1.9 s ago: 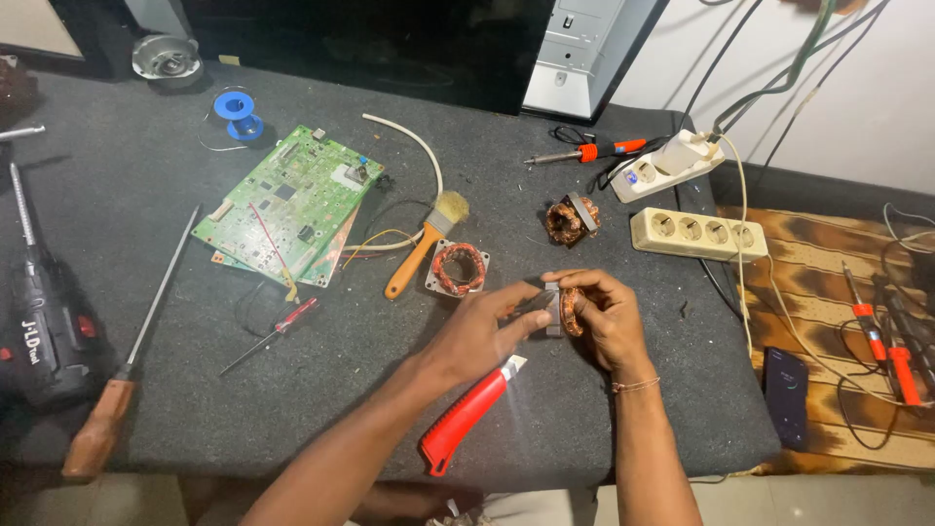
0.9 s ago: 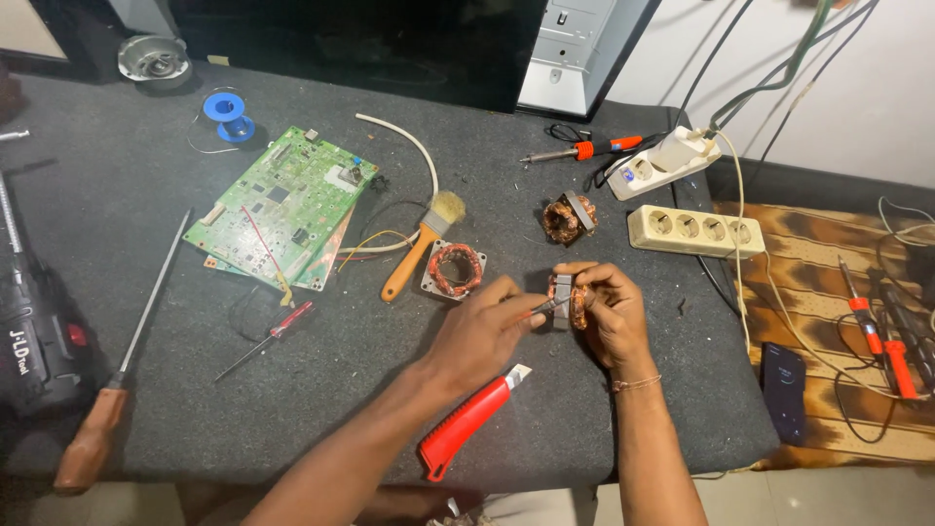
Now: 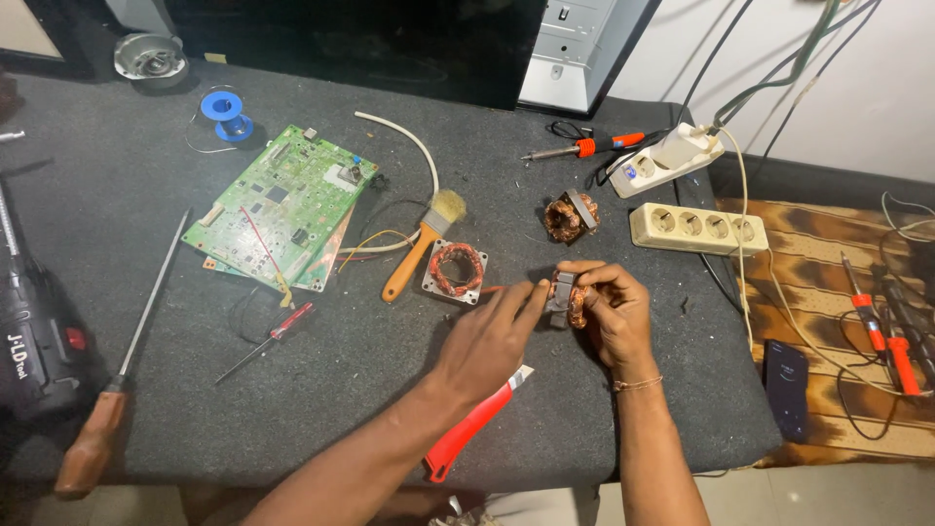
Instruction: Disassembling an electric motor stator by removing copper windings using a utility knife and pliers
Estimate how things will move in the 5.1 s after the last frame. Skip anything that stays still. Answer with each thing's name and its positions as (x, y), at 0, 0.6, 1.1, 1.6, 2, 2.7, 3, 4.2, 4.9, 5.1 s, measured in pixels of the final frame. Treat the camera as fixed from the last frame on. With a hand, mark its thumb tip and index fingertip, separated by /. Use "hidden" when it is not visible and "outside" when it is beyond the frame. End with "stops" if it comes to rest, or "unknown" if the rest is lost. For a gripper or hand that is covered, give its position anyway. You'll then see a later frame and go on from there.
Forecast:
square motor stator with copper windings: (567, 300) (562, 304) (562, 305) (564, 312) (570, 313) (569, 320) (566, 318) (558, 299) stops
small orange-handled pliers: (504, 297) hidden hidden (524, 309) (529, 312) (525, 317) (523, 316) (536, 319) (519, 295) (513, 303)
left hand: (520, 319)/(545, 287) (516, 318)/(537, 282) (513, 319)/(536, 278) (518, 324)/(537, 282) (519, 321)/(541, 284) (526, 317)/(532, 302) (523, 319)/(533, 302) (548, 325)/(547, 330) (527, 303)/(508, 311) (527, 315)/(521, 308)
right hand: (577, 289)/(581, 288) (571, 289)/(573, 290) (567, 290)/(570, 292) (571, 295)/(567, 296) (575, 296)/(571, 294) (568, 301)/(564, 298) (565, 301)/(561, 297) (536, 309)/(539, 284) (559, 319)/(563, 314) (558, 328)/(564, 324)

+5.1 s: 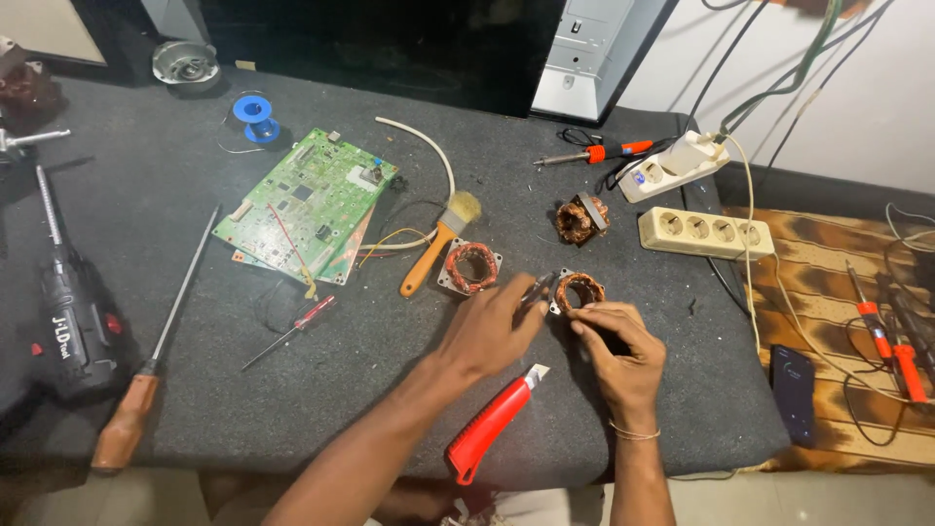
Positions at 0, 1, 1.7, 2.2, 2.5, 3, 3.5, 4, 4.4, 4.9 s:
small orange-handled pliers: (529, 297) (541, 334) (541, 333) (527, 310) (549, 310) (542, 302) (542, 304) (542, 309) (541, 324) (468, 278)
left hand: (543, 308)/(536, 302) (550, 335)/(562, 340) (554, 325)/(565, 335) (543, 323)/(551, 307) (535, 316)/(563, 293) (528, 305)/(548, 289) (533, 304)/(550, 290) (544, 294)/(548, 291) (544, 310)/(552, 297) (479, 251)/(482, 246)
right hand: (572, 322)/(578, 317) (592, 316)/(607, 312) (590, 314)/(607, 312) (597, 312)/(611, 310) (596, 312)/(612, 310) (596, 311)/(611, 309) (594, 313)/(607, 311) (592, 315)/(607, 311) (662, 304)/(674, 304) (537, 335)/(592, 265)

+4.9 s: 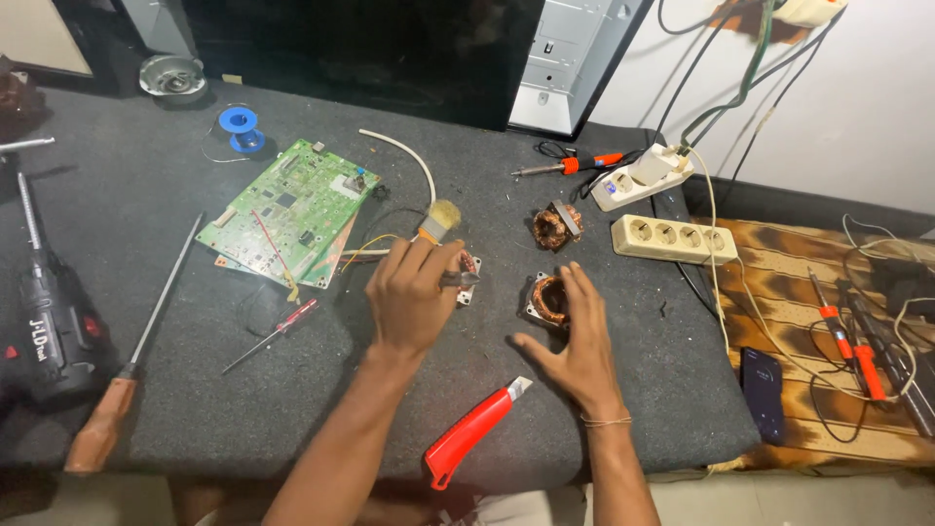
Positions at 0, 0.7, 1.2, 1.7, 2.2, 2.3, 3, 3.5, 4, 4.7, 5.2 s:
square motor stator with copper windings: (549, 300) (606, 299) (605, 301) (553, 321) (546, 319) stops
small orange-handled pliers: (446, 279) (501, 339) (491, 338) (482, 337) hidden hidden hidden hidden hidden hidden hidden
red utility knife: (472, 430) (472, 430) (472, 430) (482, 416) (462, 336) (459, 338) (457, 334) (456, 339) stops
left hand: (456, 254)/(459, 250) (530, 358)/(511, 325) (535, 341)/(524, 340) (499, 429)/(501, 391) (509, 338)/(501, 330) (509, 330)/(499, 331) (519, 322)/(499, 328) (520, 324)/(497, 332) stops
right hand: (514, 335)/(564, 267) (575, 310)/(629, 276) (583, 308)/(619, 277) (531, 347)/(551, 291) (528, 352)/(541, 287) (528, 351)/(543, 287) (527, 349)/(540, 286) stops

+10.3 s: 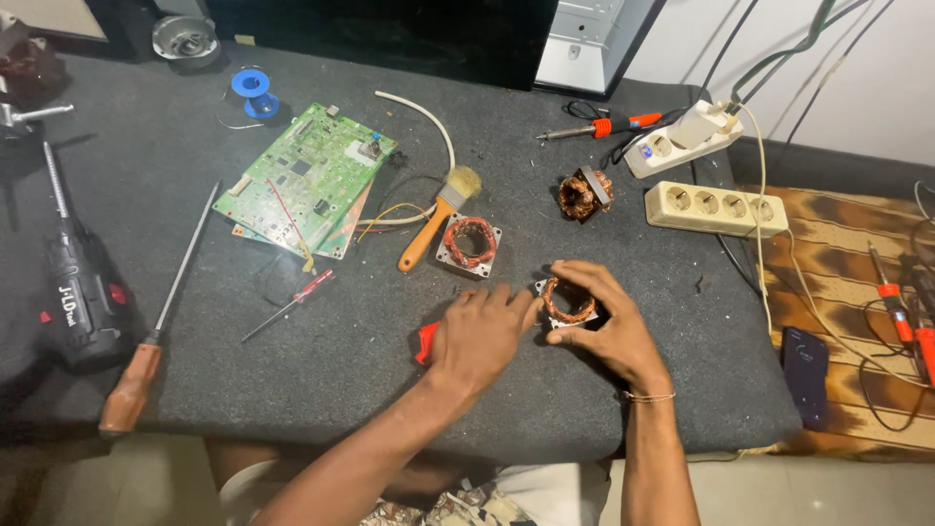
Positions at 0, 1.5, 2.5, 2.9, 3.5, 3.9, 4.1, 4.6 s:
left hand: (532, 304)/(518, 313) (531, 306)/(521, 315) (536, 310)/(521, 320) (538, 309)/(523, 318) (544, 312)/(526, 321) (549, 319)/(527, 328) (547, 319)/(527, 328) (544, 313)/(525, 320)

